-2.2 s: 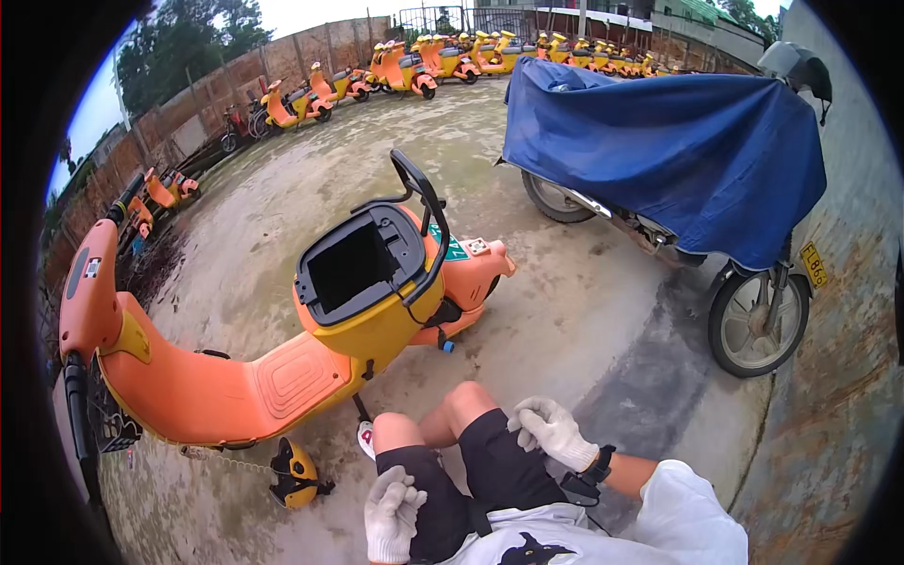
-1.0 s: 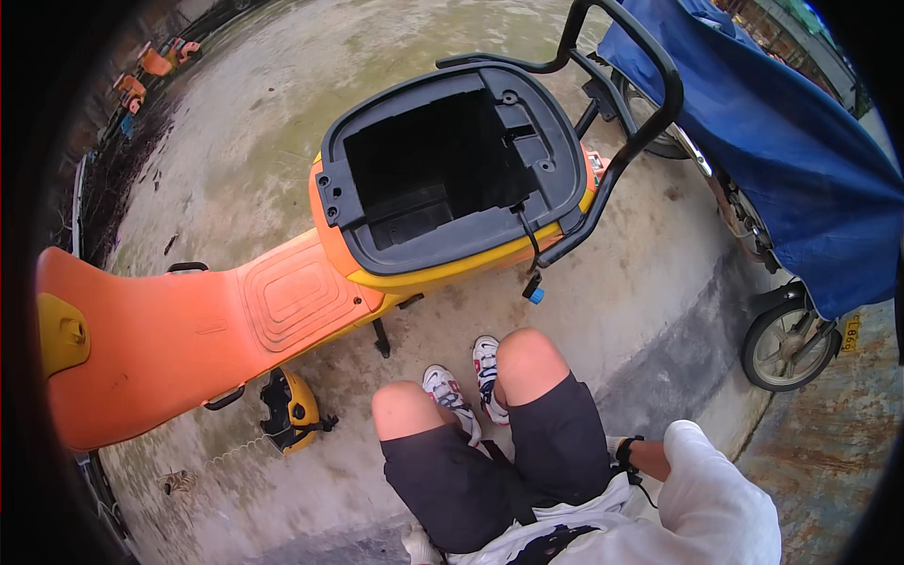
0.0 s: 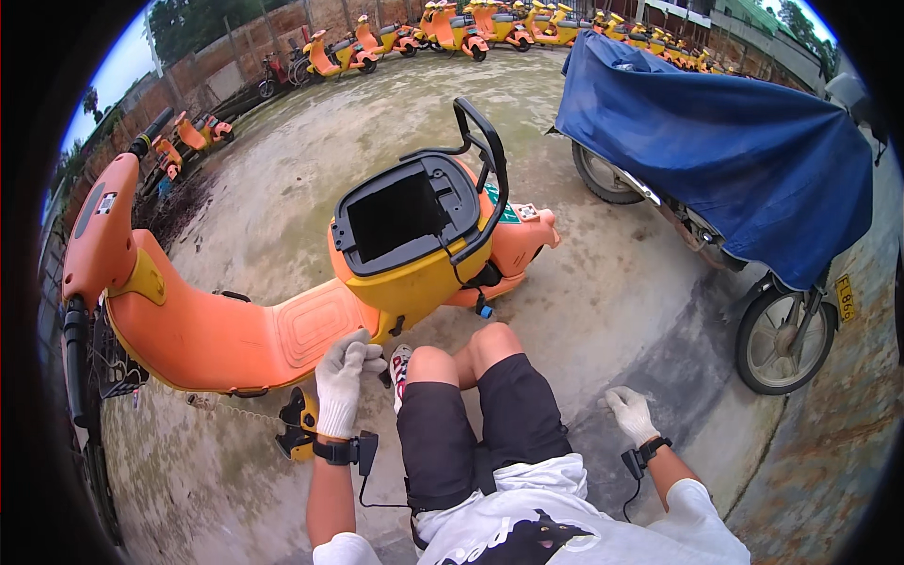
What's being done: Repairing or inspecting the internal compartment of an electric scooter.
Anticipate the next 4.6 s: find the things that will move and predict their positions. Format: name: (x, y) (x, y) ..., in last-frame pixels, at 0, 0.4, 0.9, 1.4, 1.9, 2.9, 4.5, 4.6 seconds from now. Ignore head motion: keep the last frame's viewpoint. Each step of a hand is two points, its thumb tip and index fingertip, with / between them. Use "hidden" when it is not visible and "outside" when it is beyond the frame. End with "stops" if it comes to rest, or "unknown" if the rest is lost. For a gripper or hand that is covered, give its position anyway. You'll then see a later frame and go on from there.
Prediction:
left hand: (357, 344)/(365, 339) (388, 232)/(387, 224) (401, 239)/(398, 241) (404, 239)/(400, 239) (400, 241)/(397, 240) (395, 245)/(391, 244) (384, 243)/(380, 240) (386, 243)/(381, 240)
right hand: (609, 396)/(606, 397) (575, 330)/(575, 324) (466, 215)/(466, 207) (467, 209)/(462, 206) (473, 217)/(471, 215) (460, 220)/(460, 218) (450, 221)/(449, 218) (452, 220)/(452, 217)

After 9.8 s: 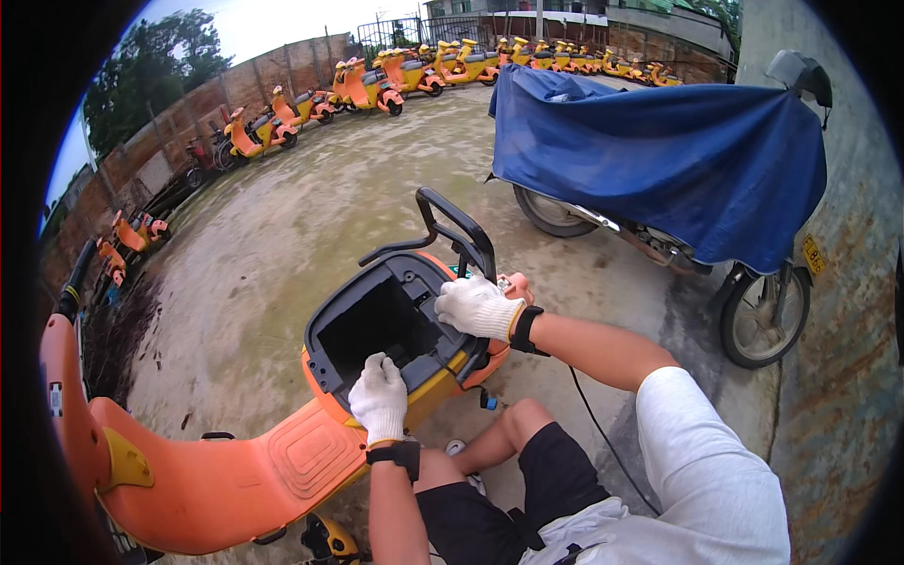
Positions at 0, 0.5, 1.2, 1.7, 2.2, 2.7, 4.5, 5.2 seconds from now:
right hand: (448, 316)/(451, 317) (452, 310)/(453, 311) (448, 316)/(446, 311) (447, 306)/(451, 303) (418, 273)/(415, 271) (426, 264)/(415, 264) (422, 270)/(424, 267) (409, 267)/(411, 267)

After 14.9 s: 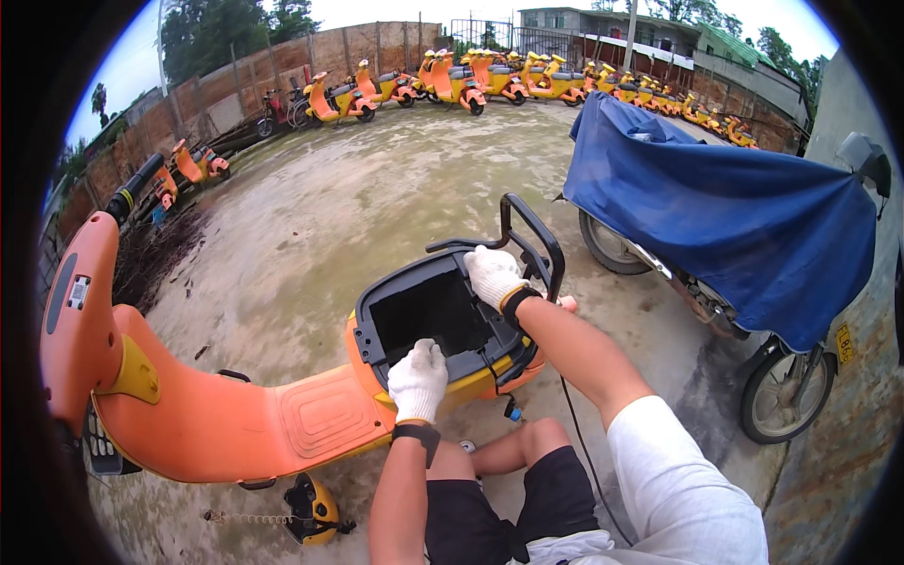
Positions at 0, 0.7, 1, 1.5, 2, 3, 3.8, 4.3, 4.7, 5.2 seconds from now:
right hand: (468, 264)/(475, 265) (473, 265)/(476, 262) (478, 270)/(480, 262) (478, 265)/(479, 259) (482, 264)/(484, 257) (489, 261)/(488, 257) (477, 270)/(474, 266) stops

